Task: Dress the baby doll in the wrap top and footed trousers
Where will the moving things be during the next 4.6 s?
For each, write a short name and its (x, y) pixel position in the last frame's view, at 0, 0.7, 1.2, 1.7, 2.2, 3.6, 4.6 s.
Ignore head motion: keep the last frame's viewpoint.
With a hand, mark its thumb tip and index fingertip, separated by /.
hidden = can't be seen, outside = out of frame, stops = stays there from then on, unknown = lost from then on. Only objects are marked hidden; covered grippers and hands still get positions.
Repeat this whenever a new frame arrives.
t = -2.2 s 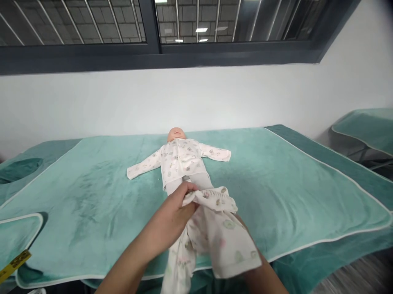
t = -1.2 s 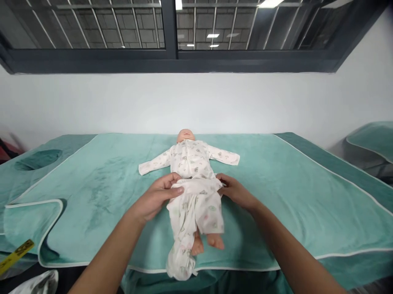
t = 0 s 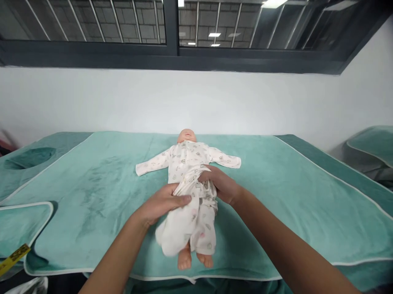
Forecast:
white printed baby trousers: (192, 214) (192, 219) (188, 248) (190, 242) (188, 227) (190, 219) (191, 230)
white printed wrap top: (188, 156) (188, 156) (188, 156) (188, 156) (188, 156) (184, 166) (186, 164)
left hand: (193, 194)/(195, 191) (184, 188)/(187, 186) unknown
right hand: (196, 179)/(190, 176) (186, 199)/(178, 196) (190, 227)/(192, 223) (192, 225)/(191, 225) (185, 219)/(181, 214) (201, 166)/(208, 169) (211, 225)/(212, 219)

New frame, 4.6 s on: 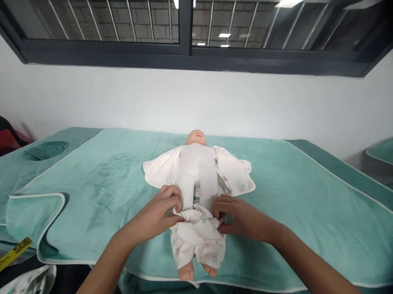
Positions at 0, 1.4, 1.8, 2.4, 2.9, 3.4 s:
white printed baby trousers: (198, 234) (197, 227) (197, 216) (198, 203) stops
left hand: (182, 216)/(178, 216) (184, 199)/(181, 204) (177, 179)/(177, 182) (183, 155)/(181, 159) (183, 163)/(182, 167) (186, 166)/(190, 170)
right hand: (219, 230)/(221, 224) (200, 204)/(212, 204) (219, 191)/(223, 192) (214, 160)/(209, 158) (215, 165)/(218, 166) (212, 170)/(208, 170)

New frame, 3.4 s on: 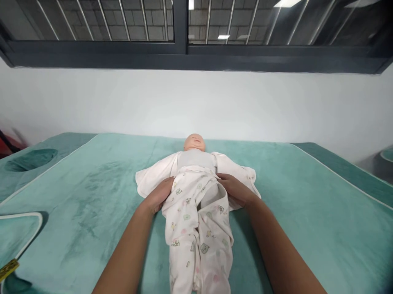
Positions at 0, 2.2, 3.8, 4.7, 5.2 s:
white printed baby trousers: (198, 225) (191, 221) (194, 219) (194, 217) (194, 210)
left hand: (182, 179)/(187, 182) (177, 178)/(179, 180) (177, 178)/(175, 177) (191, 165)/(191, 163) (176, 153)/(178, 158)
right hand: (212, 183)/(207, 182) (218, 175)/(216, 179) (213, 176)/(213, 172) (203, 158)/(199, 158) (194, 151)/(197, 155)

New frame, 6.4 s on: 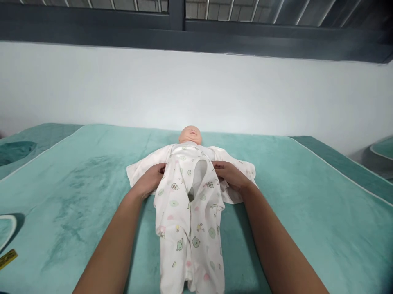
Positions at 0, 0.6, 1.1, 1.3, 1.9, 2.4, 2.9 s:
left hand: (172, 177)/(177, 174) (178, 167)/(178, 166) (173, 166)/(175, 165) (173, 165)/(176, 165) (169, 157)/(170, 155) (166, 160)/(166, 161) (154, 158)/(155, 158)

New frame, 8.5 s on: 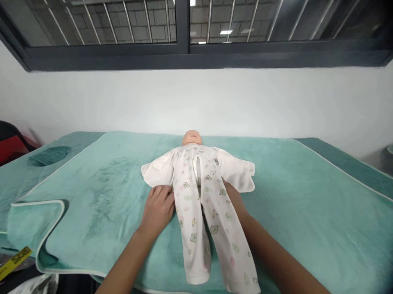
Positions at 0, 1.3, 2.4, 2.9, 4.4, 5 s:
white printed wrap top: (198, 166) (197, 167) (197, 173) stops
left hand: (171, 197)/(176, 198) (190, 185)/(192, 192) (191, 142)/(191, 148) (193, 138)/(193, 143) (195, 139)/(193, 143) (193, 145)/(192, 140)
right hand: (211, 193)/(206, 182) (212, 192)/(214, 197) (201, 144)/(203, 150) (197, 140)/(195, 144) (194, 145)/(191, 147) (196, 147)/(197, 144)

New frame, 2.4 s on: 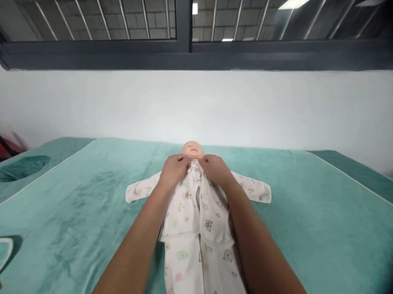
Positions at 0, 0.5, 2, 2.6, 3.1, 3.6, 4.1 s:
left hand: (189, 159)/(190, 166) (192, 154)/(192, 159) (194, 155)/(192, 159) (192, 163)/(191, 155) (193, 163)/(191, 160) stops
right hand: (202, 160)/(204, 169) (197, 156)/(194, 160) (193, 163)/(189, 165) (196, 165)/(197, 161) stops

